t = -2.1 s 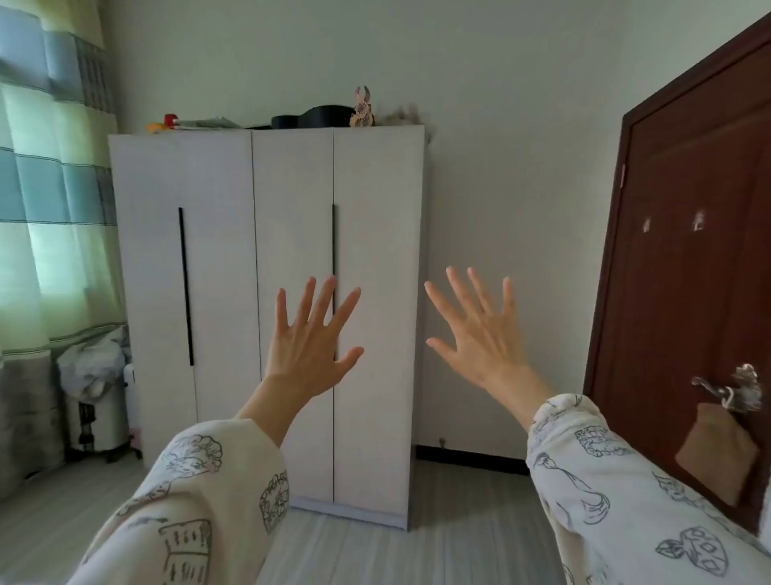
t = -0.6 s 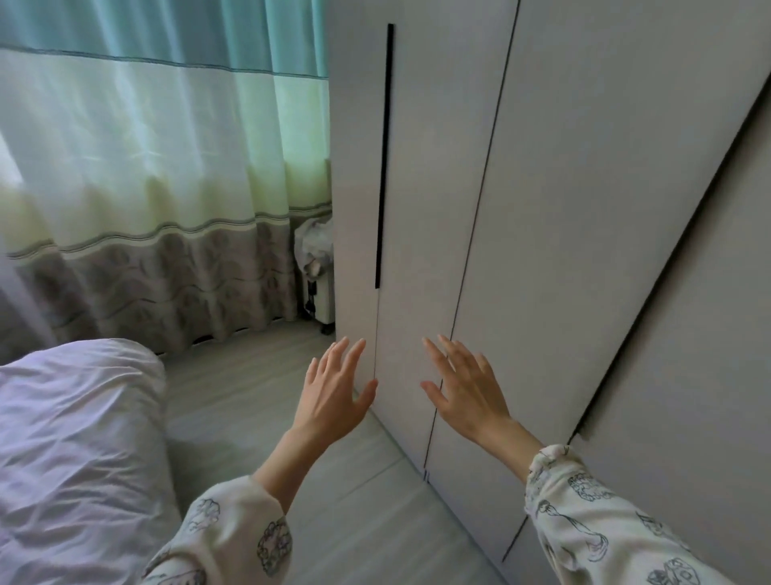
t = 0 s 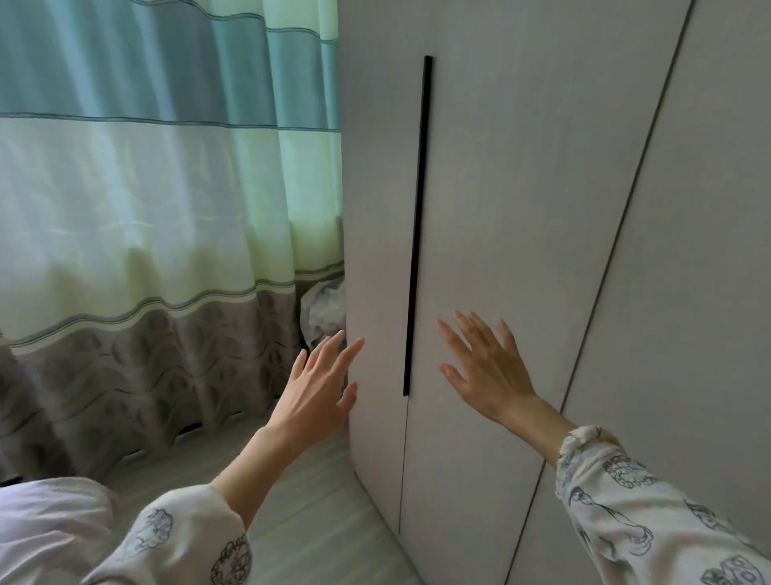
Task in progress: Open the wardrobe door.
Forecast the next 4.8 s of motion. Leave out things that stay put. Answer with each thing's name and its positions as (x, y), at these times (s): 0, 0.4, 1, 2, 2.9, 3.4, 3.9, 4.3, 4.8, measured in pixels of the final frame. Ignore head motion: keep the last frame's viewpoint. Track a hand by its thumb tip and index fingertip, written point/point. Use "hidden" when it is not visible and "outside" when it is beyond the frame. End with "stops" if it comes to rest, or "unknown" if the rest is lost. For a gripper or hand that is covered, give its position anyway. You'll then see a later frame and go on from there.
wardrobe door with long black handle: (379, 247) (379, 247) (394, 227) (364, 219) (283, 222) (298, 183) stops
plain wardrobe door without handle: (512, 277) (512, 277) (512, 277) (512, 277) (512, 277) (512, 277) (512, 277) (512, 277) (500, 239)
left hand: (356, 380)/(358, 334) (390, 235)/(388, 206) (414, 219)/(417, 189) (339, 217)/(346, 187) (222, 208)/(229, 185) (219, 197)/(229, 185) (352, 212)/(365, 201) (415, 210)/(426, 189) (390, 222)/(405, 195)
right hand: (442, 360)/(438, 315) (433, 225)/(427, 196) (436, 232)/(432, 187) (358, 225)/(358, 203) (234, 216)/(247, 205) (249, 213)/(259, 203) (391, 207)/(403, 179) (439, 230)/(445, 192) (415, 236)/(416, 195)

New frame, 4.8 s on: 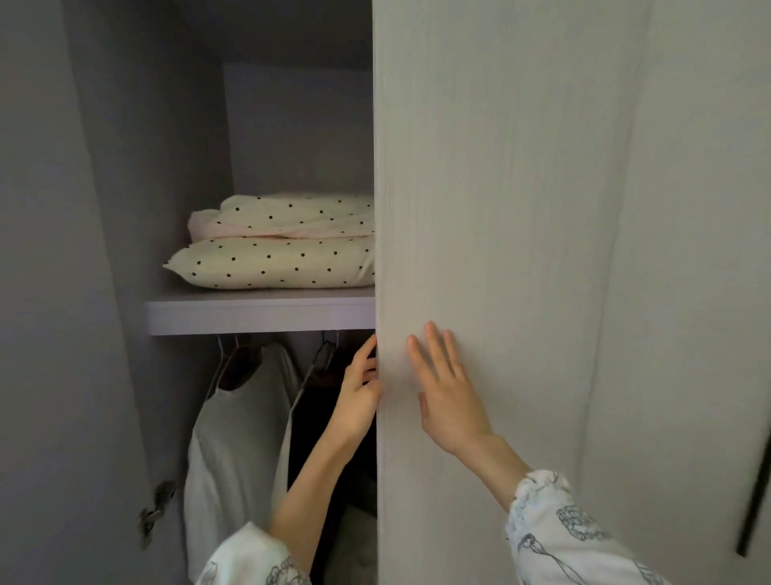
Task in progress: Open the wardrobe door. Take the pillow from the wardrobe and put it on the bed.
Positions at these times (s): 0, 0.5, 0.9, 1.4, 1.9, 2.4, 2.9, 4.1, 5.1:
plain wardrobe door without handle: (488, 350) (515, 411) (605, 442) outside (540, 308) stops
cream polka-dot pillow with pink underside: (307, 216) (307, 216) (307, 216) (307, 216) (307, 216) (307, 216) (307, 216) (369, 204) (384, 160)
left hand: (383, 384)/(381, 335) (456, 485)/(459, 395) outside/(639, 466) outside outside (404, 362)/(422, 341) (334, 249)/(348, 233) (340, 212)/(346, 182) (328, 175)/(352, 133)
right hand: (425, 387)/(411, 333) (460, 549)/(457, 459) outside/(627, 530) outside outside (488, 356)/(484, 327) (398, 244)/(402, 217) (384, 223)/(379, 179) (438, 153)/(429, 124)

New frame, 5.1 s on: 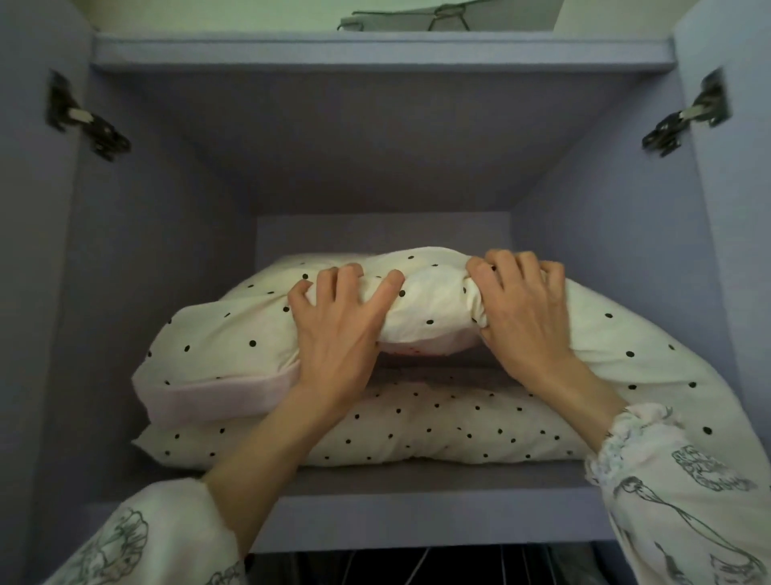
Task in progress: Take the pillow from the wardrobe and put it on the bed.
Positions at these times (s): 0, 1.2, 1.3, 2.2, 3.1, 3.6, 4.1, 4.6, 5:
cream polka-dot pillow with pink underside: (422, 308) (430, 473) (430, 473) (439, 477) (445, 582) (453, 582) outside outside hidden
left hand: (348, 328)/(380, 277) outside/(395, 511) outside/(390, 497) (381, 375)/(362, 334) (378, 462)/(342, 401) (373, 467)/(330, 408) (365, 525)/(306, 439) outside/(273, 576) outside
right hand: (493, 296)/(479, 262) (423, 479)/(436, 413) (419, 498)/(433, 428) (426, 553)/(431, 478) (423, 541)/(412, 451) (530, 562)/(566, 490) (525, 564)/(581, 486) outside unknown

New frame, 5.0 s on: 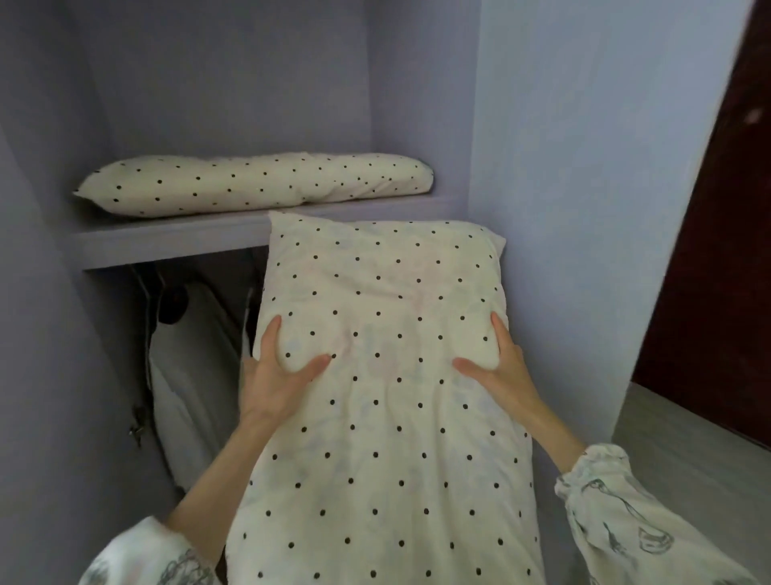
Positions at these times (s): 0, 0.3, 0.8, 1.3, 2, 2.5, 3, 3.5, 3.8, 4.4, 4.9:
cream polka-dot pillow with pink underside: (385, 410) (452, 573) outside outside outside outside outside outside outside hidden hidden
left hand: (330, 352)/(273, 313) (391, 480)/(339, 425) outside outside outside outside outside outside outside unknown
right hand: (452, 357)/(493, 309) (533, 522)/(588, 465) outside outside outside outside outside outside unknown

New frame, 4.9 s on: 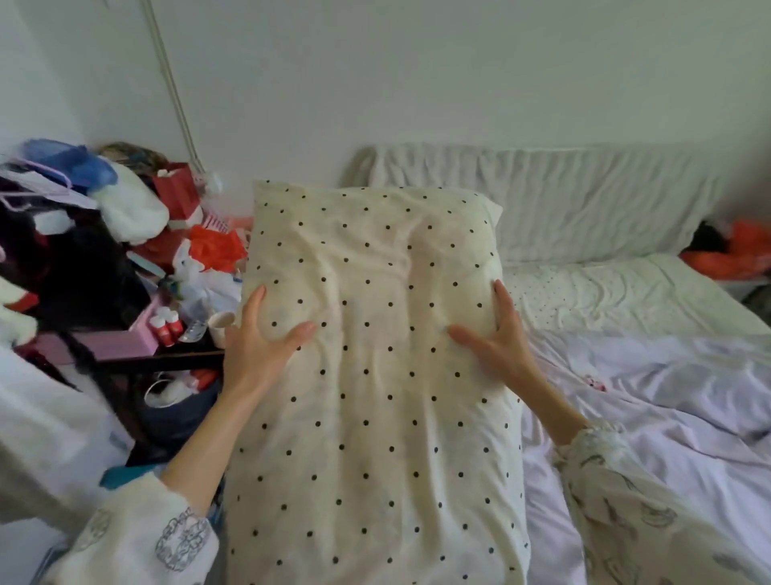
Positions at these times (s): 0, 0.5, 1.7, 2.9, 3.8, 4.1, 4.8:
cream polka-dot pillow with pink underside: (376, 384) (400, 276) (442, 231) (474, 280) (477, 273) (474, 272) (470, 270)
left hand: (312, 319)/(259, 281) (367, 223)/(336, 199) (446, 189)/(438, 180) (492, 252)/(491, 246) (455, 253)/(457, 245) (449, 253)/(445, 247) (437, 255)/(442, 246)
right hand: (447, 325)/(494, 278) (451, 238)/(485, 217) (479, 216)/(512, 222) (507, 287)/(520, 305) (471, 289)/(488, 302) (462, 284)/(481, 301) (451, 288)/(475, 300)

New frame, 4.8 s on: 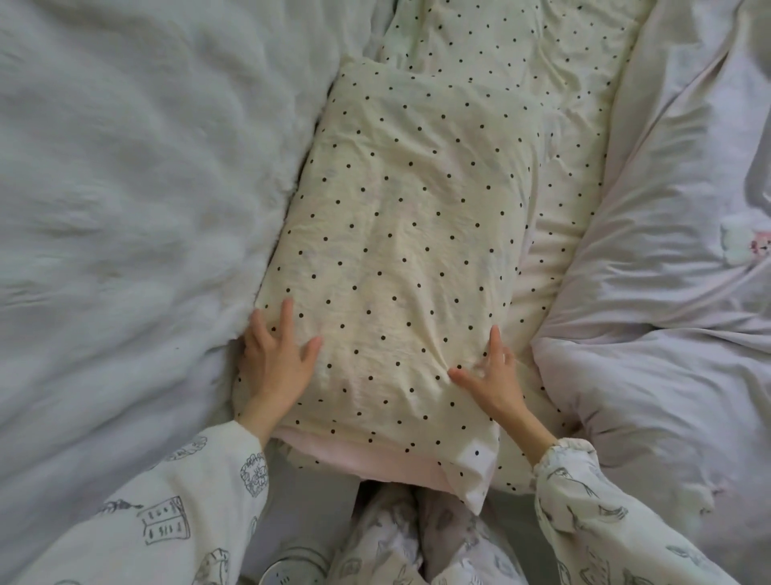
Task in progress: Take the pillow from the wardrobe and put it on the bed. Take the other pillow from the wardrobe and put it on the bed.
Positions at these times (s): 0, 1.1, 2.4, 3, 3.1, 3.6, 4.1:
left hand: (319, 335)/(287, 297) (414, 403)/(432, 362) unknown
right hand: (450, 368)/(493, 322) (457, 425)/(449, 385) unknown

